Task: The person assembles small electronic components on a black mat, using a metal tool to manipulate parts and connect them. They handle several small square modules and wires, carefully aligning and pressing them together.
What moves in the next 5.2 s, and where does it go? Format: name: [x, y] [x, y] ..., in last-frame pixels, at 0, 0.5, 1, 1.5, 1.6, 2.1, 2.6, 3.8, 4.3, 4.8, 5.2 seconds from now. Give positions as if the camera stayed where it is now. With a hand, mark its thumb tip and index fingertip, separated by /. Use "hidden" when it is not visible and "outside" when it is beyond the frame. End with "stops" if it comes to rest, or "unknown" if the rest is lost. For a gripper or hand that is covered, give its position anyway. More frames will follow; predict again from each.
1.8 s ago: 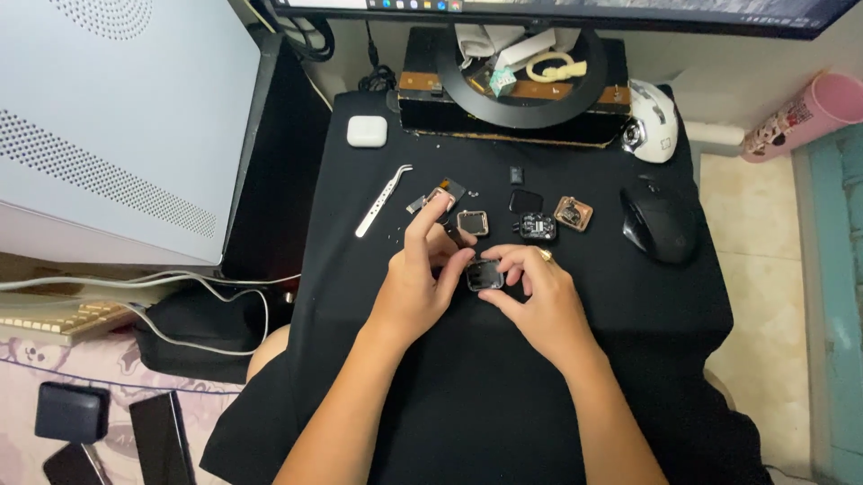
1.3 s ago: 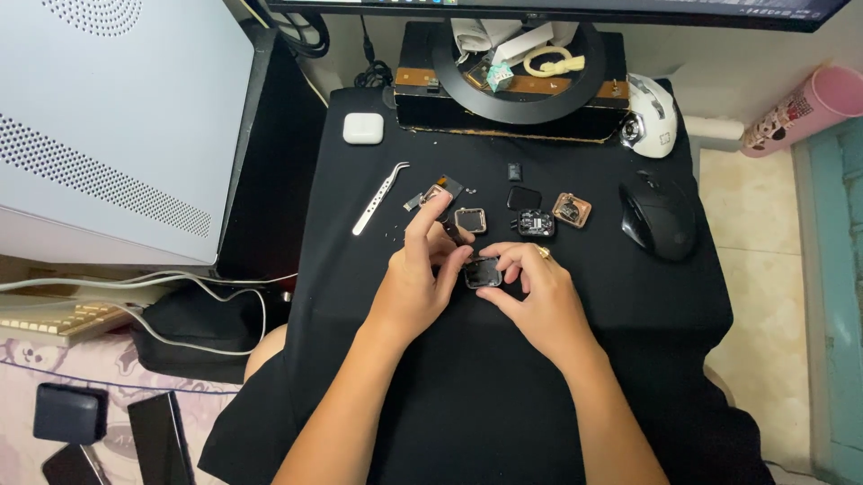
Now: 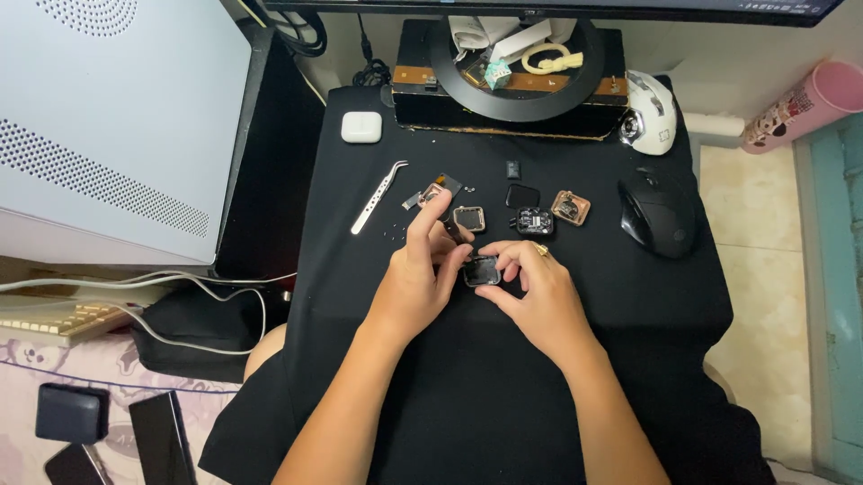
dark precision screwdriver: [452, 230] [438, 226] [422, 221] [437, 231] [438, 232] [441, 232] [435, 230] [444, 233] [450, 237] [461, 245] [476, 255]
left hand: [462, 247]/[444, 192] [452, 238]/[409, 184] [430, 228]/[378, 175] [447, 243]/[418, 187] [450, 246]/[421, 188] [448, 244]/[427, 187] [445, 242]/[418, 185] [452, 243]/[430, 189] [462, 251]/[443, 195] [469, 258]/[456, 206] [483, 262]/[491, 221]
right hand: [482, 289]/[500, 272] [480, 289]/[506, 270] [475, 309]/[480, 242] [481, 303]/[482, 267] [475, 299]/[480, 273] [475, 297]/[485, 285] [478, 293]/[487, 285] stops

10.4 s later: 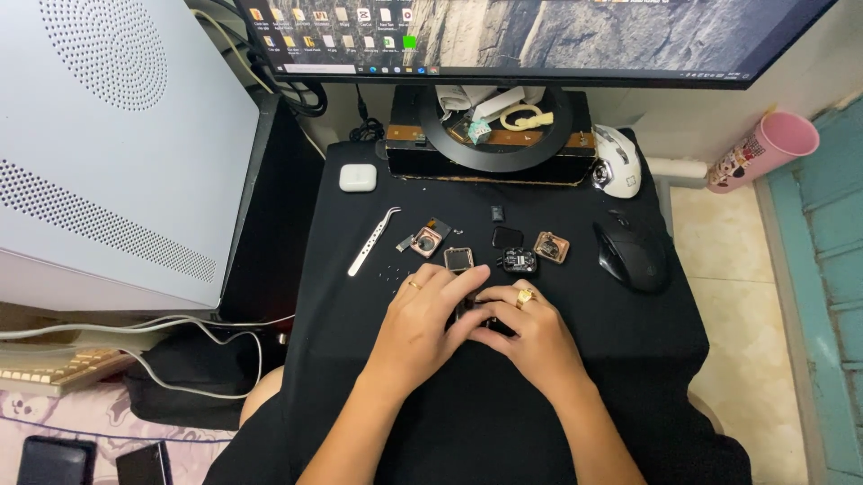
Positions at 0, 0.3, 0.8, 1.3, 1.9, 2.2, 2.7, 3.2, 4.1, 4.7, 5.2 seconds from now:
dark square smartwatch case: [484, 322] [481, 322] [480, 321] [481, 323] [481, 322] [480, 323] [481, 322] [482, 322] [503, 319] [503, 325] [493, 323]
left hand: [479, 307]/[487, 265] [473, 307]/[486, 269] [470, 305]/[483, 265] [472, 307]/[485, 268] [469, 306]/[484, 267] [469, 305]/[480, 263] [475, 306]/[482, 266] [472, 309]/[483, 266] [468, 307]/[466, 263] [479, 316]/[478, 278] [478, 312]/[486, 270]

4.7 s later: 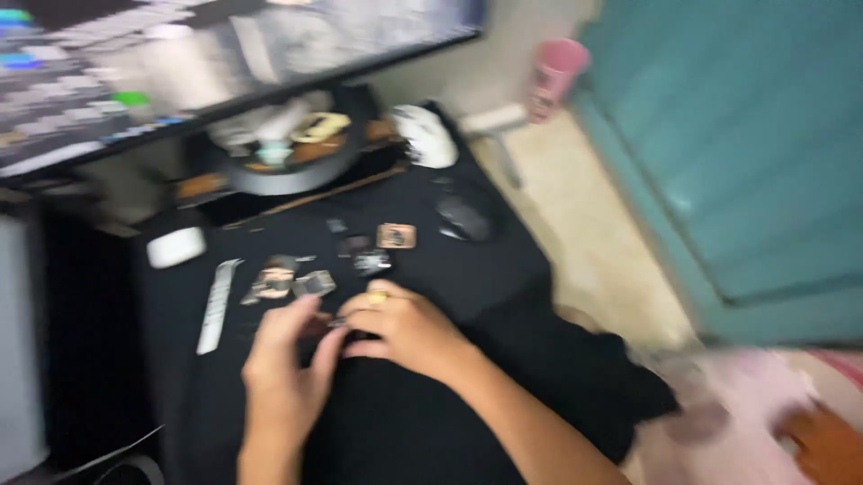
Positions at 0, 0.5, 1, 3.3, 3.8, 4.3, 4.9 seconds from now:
dark precision screwdriver: [324, 321] [318, 324] [319, 322] [141, 336] [159, 331] [171, 327] [254, 325]
dark square smartwatch case: [352, 335] [346, 338] [344, 339] [320, 343] stops
left hand: [339, 334]/[315, 301] [332, 332]/[316, 290] [330, 332]/[322, 291] [173, 330]/[70, 324] [174, 325]/[101, 310] [188, 322]/[111, 314] [277, 321]/[203, 305]

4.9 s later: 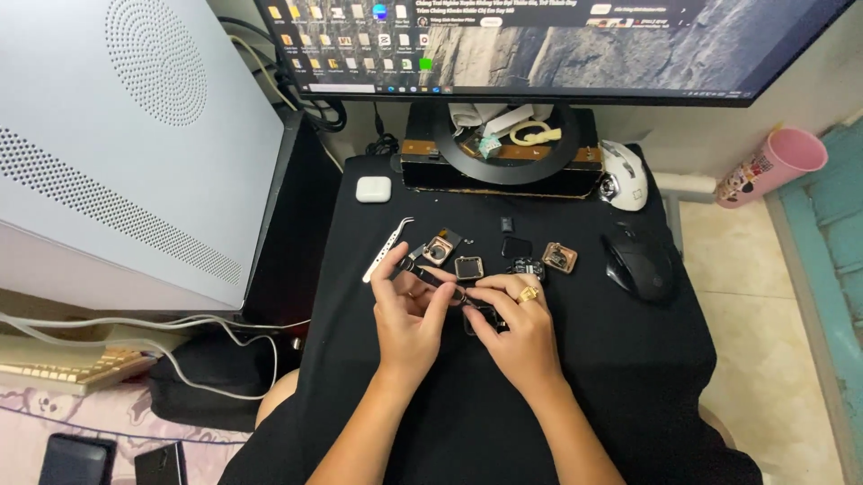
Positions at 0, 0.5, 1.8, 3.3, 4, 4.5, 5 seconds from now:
dark precision screwdriver: [430, 279] [427, 277] [426, 277] [439, 280] [446, 280] [461, 287] [461, 287]
left hand: [449, 284]/[401, 245] [445, 284]/[399, 244] [442, 282]/[396, 244] [455, 286]/[425, 247] [462, 288]/[439, 247] [471, 298]/[463, 258] [468, 303]/[463, 257]
right hand: [467, 301]/[469, 292] [472, 299]/[478, 304] [469, 301]/[476, 308] [472, 332]/[476, 308] stops

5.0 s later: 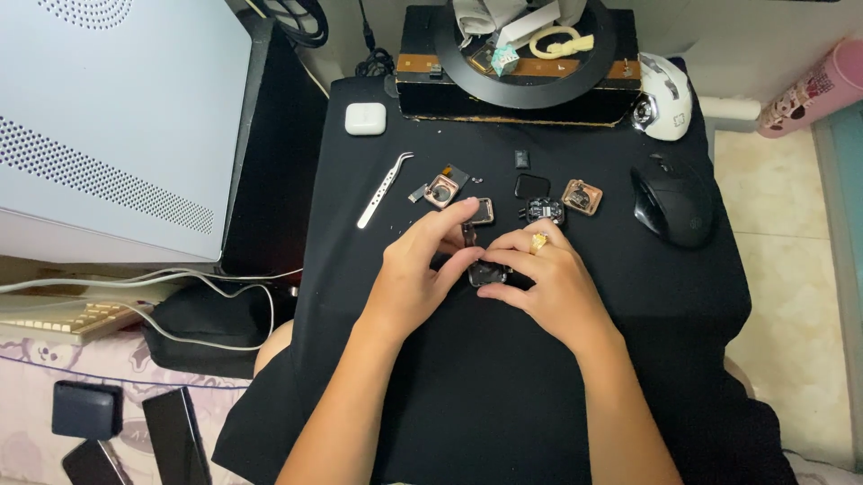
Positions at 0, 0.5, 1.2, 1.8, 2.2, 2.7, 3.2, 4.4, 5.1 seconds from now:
dark precision screwdriver: [468, 234] [449, 228] [460, 229] [464, 231] stops
left hand: [476, 251]/[471, 200] [475, 243]/[446, 190] [475, 249]/[457, 196] [469, 248]/[462, 193] [469, 248]/[464, 190] [468, 248]/[463, 189] [475, 250]/[482, 198] [475, 247]/[482, 204] [472, 247]/[472, 201]

